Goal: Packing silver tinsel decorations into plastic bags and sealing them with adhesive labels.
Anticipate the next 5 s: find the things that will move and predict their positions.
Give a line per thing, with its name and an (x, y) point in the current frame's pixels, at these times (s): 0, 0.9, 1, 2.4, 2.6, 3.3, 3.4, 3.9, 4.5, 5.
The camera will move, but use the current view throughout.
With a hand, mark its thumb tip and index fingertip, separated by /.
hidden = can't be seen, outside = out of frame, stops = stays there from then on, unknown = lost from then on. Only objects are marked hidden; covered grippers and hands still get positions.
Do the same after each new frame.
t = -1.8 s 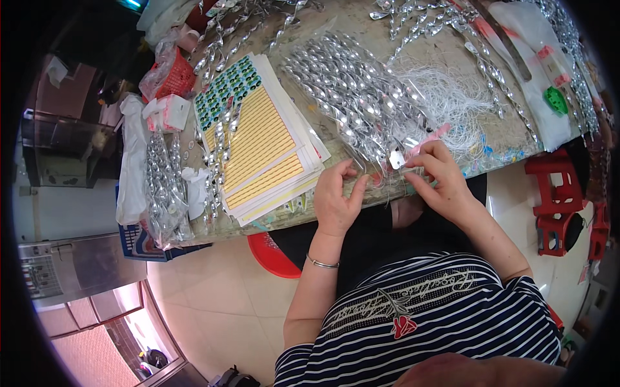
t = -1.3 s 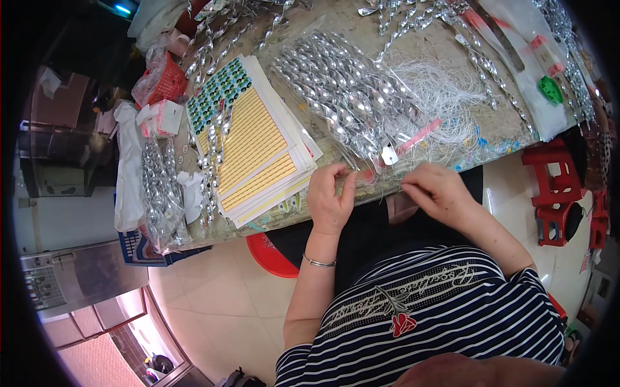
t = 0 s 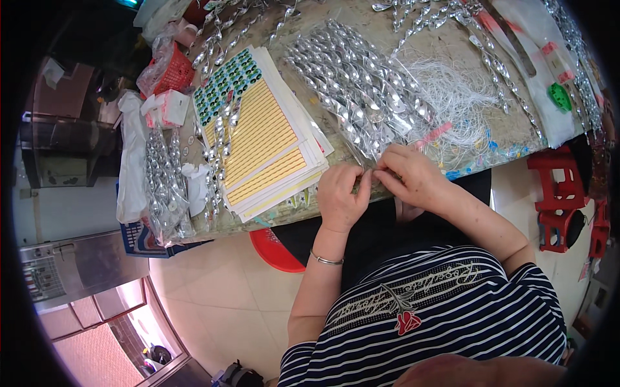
clear plastic bag of silver tinsel spirals: (360, 95) (359, 95) (359, 97) (361, 109) (358, 112) (352, 108) stops
left hand: (369, 172)/(360, 175) (354, 175)/(350, 180) (354, 175)/(351, 181) (323, 194)/(325, 201) (324, 193)/(323, 200) (333, 193)/(330, 198) (332, 193)/(330, 198) (339, 194)/(332, 197) stops
right hand: (380, 175)/(383, 168) (386, 160)/(376, 147) (377, 168)/(367, 159) (437, 164)/(436, 150) (433, 190)/(427, 177) (418, 174)/(405, 154) (418, 176)/(405, 154) (400, 201)/(387, 190) (384, 174)/(374, 159) (363, 189)/(346, 175)

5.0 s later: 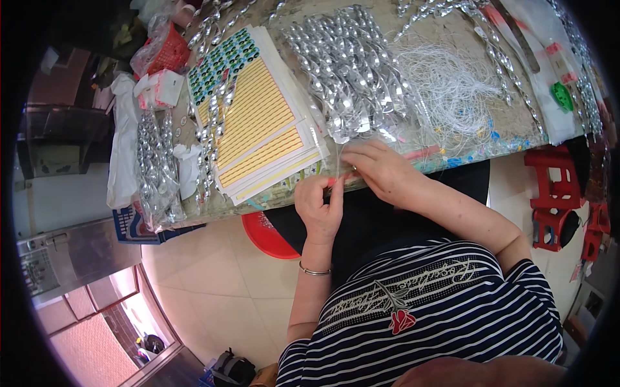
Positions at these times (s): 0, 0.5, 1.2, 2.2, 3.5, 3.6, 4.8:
clear plastic bag of silver tinsel spirals: (352, 85) (354, 85) (354, 90) (361, 87) (368, 83) stops
left hand: (339, 180)/(332, 184) (338, 180)/(330, 182) (312, 187)/(303, 182) (336, 178)/(312, 163) (384, 155)/(385, 138) stops
right hand: (362, 172)/(345, 156) (434, 147)/(437, 128) (422, 157)/(422, 144) (425, 168)/(428, 136) (432, 126)/(428, 105) (432, 124)/(428, 103) (434, 112)/(429, 116)

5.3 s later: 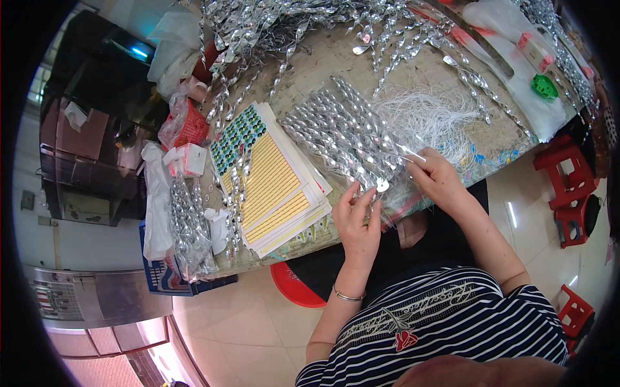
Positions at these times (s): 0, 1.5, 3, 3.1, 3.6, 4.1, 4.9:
left hand: (377, 204)/(373, 190) (377, 210)/(368, 193) (343, 204)/(340, 199) (343, 204)/(340, 199) (344, 205)/(341, 199) stops
right hand: (411, 166)/(406, 160) (419, 175)/(416, 151) (373, 161)/(376, 149) (375, 164)/(377, 150) (395, 164)/(384, 143) (430, 186)/(414, 156) (403, 176)/(389, 150)

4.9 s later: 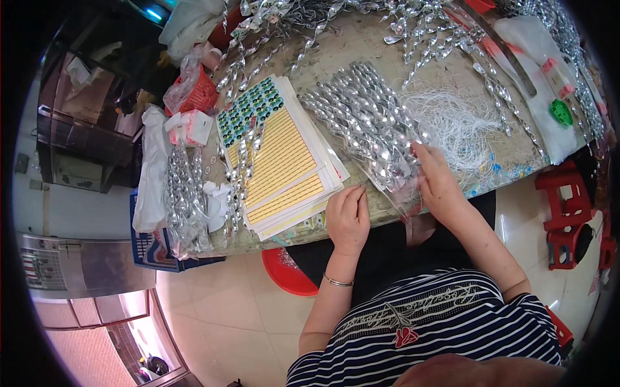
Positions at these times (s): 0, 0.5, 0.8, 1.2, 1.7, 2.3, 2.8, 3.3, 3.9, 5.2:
clear plastic bag of silver tinsel spirals: (372, 130) (372, 130) (371, 129) (371, 128) (370, 131) (372, 132) (372, 131) (372, 131) (376, 132) (383, 145)
right hand: (424, 172)/(414, 144) (420, 172)/(407, 145) (406, 167)/(395, 143) (407, 163)/(407, 130) (415, 166)/(415, 141) (414, 161)/(410, 145) (403, 158)/(404, 147) (405, 165)/(402, 149) (407, 184)/(396, 168) (457, 188)/(457, 168)

